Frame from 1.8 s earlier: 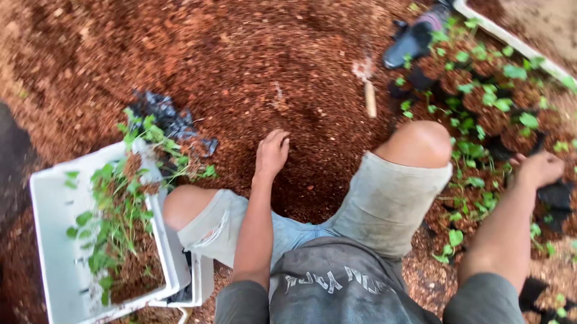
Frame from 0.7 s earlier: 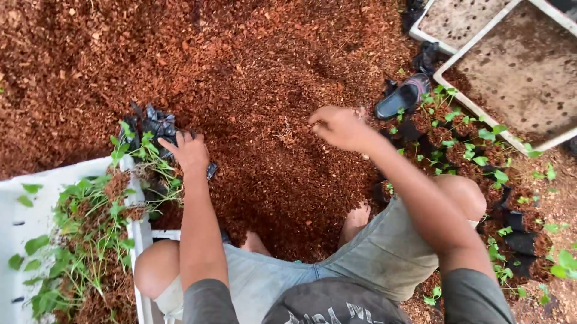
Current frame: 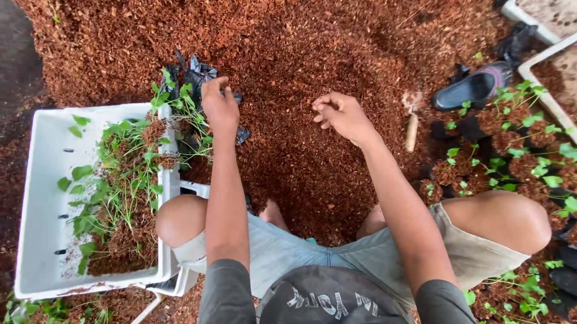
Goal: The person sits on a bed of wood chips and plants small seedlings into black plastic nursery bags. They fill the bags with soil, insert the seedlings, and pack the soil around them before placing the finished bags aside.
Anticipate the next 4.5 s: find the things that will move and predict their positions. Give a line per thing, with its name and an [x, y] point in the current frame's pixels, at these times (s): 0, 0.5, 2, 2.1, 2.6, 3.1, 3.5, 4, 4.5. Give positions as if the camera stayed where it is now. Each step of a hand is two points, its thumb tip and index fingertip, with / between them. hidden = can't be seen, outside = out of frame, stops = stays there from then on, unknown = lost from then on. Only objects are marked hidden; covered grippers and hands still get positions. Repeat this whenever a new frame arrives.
black plastic nursery bag: [234, 97] [234, 87] [324, 115] [324, 111] [317, 114] [318, 123] [312, 117] [321, 116] [286, 115]
left hand: [226, 91]/[228, 80] [236, 93]/[234, 91] [321, 128]/[319, 118] [316, 125]/[318, 118] [301, 114]/[302, 110] [307, 125]/[307, 117] [309, 120]/[307, 116] [316, 127]/[314, 116] [275, 110]/[273, 104]
right hand: [320, 108]/[315, 107] [324, 118]/[322, 115] [325, 105]/[331, 99] [322, 108]/[327, 101] [332, 124]/[331, 105] [334, 123]/[332, 112] [321, 131]/[314, 129] [326, 132]/[322, 124] [355, 108]/[364, 100]

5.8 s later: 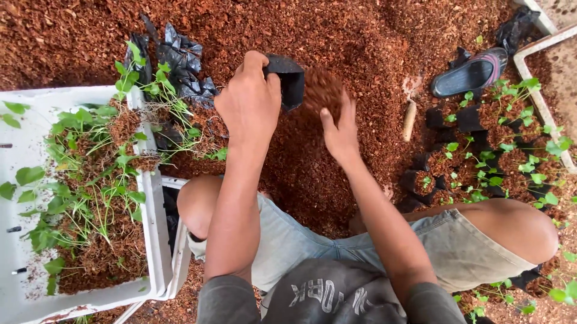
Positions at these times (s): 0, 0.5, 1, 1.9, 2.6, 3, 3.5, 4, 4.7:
black plastic nursery bag: [286, 83] [281, 79] [244, 53] [217, 43] [206, 50] [239, 61] [318, 104] [333, 118] [336, 124]
left hand: [265, 74]/[262, 66] [258, 72]/[256, 70] [224, 55]/[222, 46] [202, 49]/[195, 37] [191, 61]/[182, 49] [223, 56]/[218, 47] [302, 96]/[304, 81] [322, 115]/[335, 112] [324, 126]/[335, 105]
right hand: [324, 107]/[343, 92] [275, 50]/[274, 37] [224, 34]/[243, 24] unknown

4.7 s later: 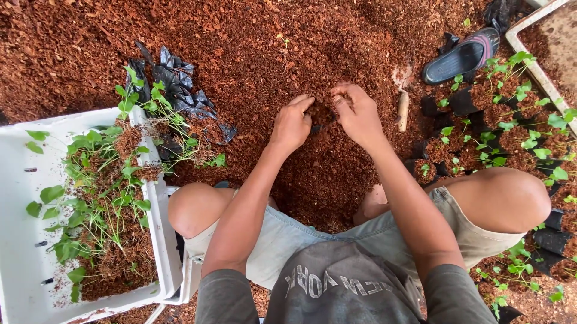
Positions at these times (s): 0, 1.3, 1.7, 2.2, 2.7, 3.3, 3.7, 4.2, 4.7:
left hand: [305, 122]/[313, 101] [295, 117]/[304, 108] [300, 121]/[310, 106] [296, 114]/[306, 102] [306, 121]/[313, 104] [301, 120]/[309, 101] [304, 112]/[302, 93] [312, 108]/[314, 106] [306, 116]/[311, 97]
right hand: [337, 100]/[331, 94] [341, 131]/[346, 118] [350, 117]/[349, 101] [346, 112]/[346, 92] [333, 110]/[327, 97] [325, 132]/[313, 119] [320, 128]/[313, 127] [316, 141]/[315, 126] [326, 135]/[313, 135]

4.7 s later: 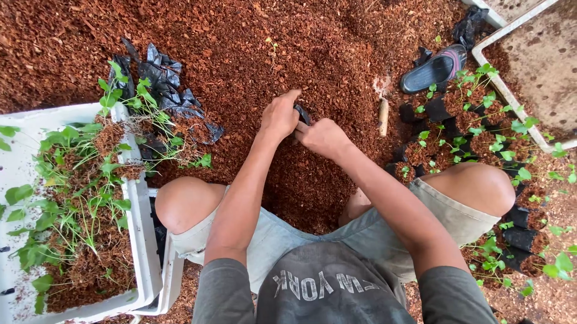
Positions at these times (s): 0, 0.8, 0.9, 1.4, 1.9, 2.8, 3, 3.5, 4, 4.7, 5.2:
left hand: [294, 117]/[299, 100] [296, 114]/[300, 111] [294, 113]/[297, 112] [290, 114]/[290, 111] [284, 122]/[288, 104] [289, 122]/[291, 103] [288, 121]/[290, 103] [293, 123]/[299, 115] [285, 121]/[293, 113] [275, 129]/[277, 117] [222, 104]/[224, 102]
right hand: [313, 136]/[301, 136] [316, 134]/[304, 133] [318, 131]/[306, 128] [302, 143]/[300, 122] [311, 141]/[314, 126] [323, 126]/[326, 119] [324, 152]/[328, 138] [322, 125]/[319, 118] [307, 133]/[300, 124] [277, 47]/[287, 57] [274, 53]/[272, 55]

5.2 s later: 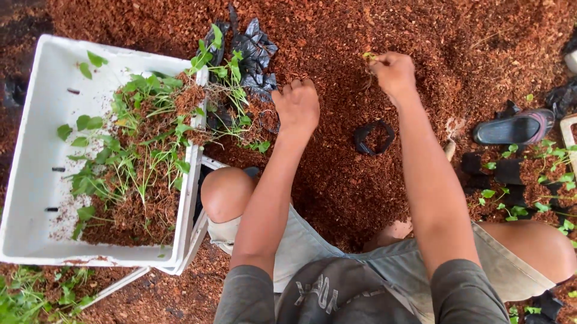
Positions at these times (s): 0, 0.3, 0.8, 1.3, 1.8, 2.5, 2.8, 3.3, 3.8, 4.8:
tiny yellow-green seedling: [369, 59] [407, 68] [421, 86] [423, 91] [424, 95] [414, 100] [412, 102] [413, 106] [406, 107] [401, 109]
tangled clump of green seedlings: [234, 104] [234, 104] [234, 105] [241, 109] [241, 103] [238, 97] [238, 98] [227, 95] [269, 105] [262, 119]
left hand: [302, 100]/[304, 99] [303, 114]/[300, 108] [221, 128]/[223, 125] [231, 115]/[228, 112] [214, 102]/[205, 79] [234, 115]/[227, 122] [227, 107]/[227, 114] [181, 88]/[184, 90] [240, 76]/[238, 74] [213, 59]/[210, 67]
right hand: [373, 66]/[369, 67] [407, 77]/[404, 76] [422, 96]/[418, 93] [426, 99]/[422, 98] [422, 105]/[422, 104] [419, 109]/[416, 107] [418, 112]/[414, 109] [415, 112]/[413, 113] [408, 118]/[407, 118] [402, 122]/[400, 120]

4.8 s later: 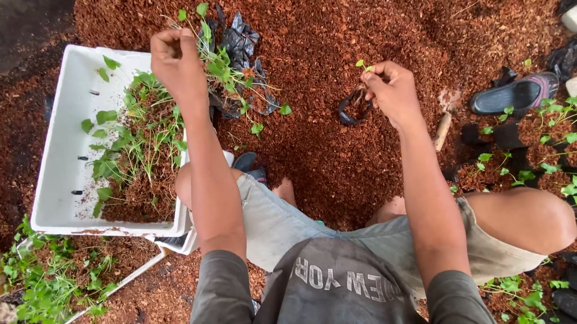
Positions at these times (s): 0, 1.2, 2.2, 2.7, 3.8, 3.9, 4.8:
tiny yellow-green seedling: [364, 67] [321, 84] [311, 106] [292, 133] [292, 119] [294, 115] [340, 69]
green leafy seedling: hidden [288, 74] [279, 79] [281, 76] [283, 89] [285, 96] [294, 98]
green leafy seedling: hidden hidden [292, 88] [299, 90] [302, 94] [300, 91] [345, 55]
left hand: [187, 33]/[184, 40] [317, 89]/[317, 84] [276, 55]/[273, 55] [259, 57]/[263, 56] [285, 69]/[283, 69] [289, 71]/[287, 70] [305, 74]/[303, 65]
right hand: [367, 79]/[364, 77] [328, 94]/[324, 91] [317, 111]/[314, 112] [300, 135]/[299, 138] [299, 122]/[297, 123] [299, 121]/[298, 121] [341, 74]/[338, 73]

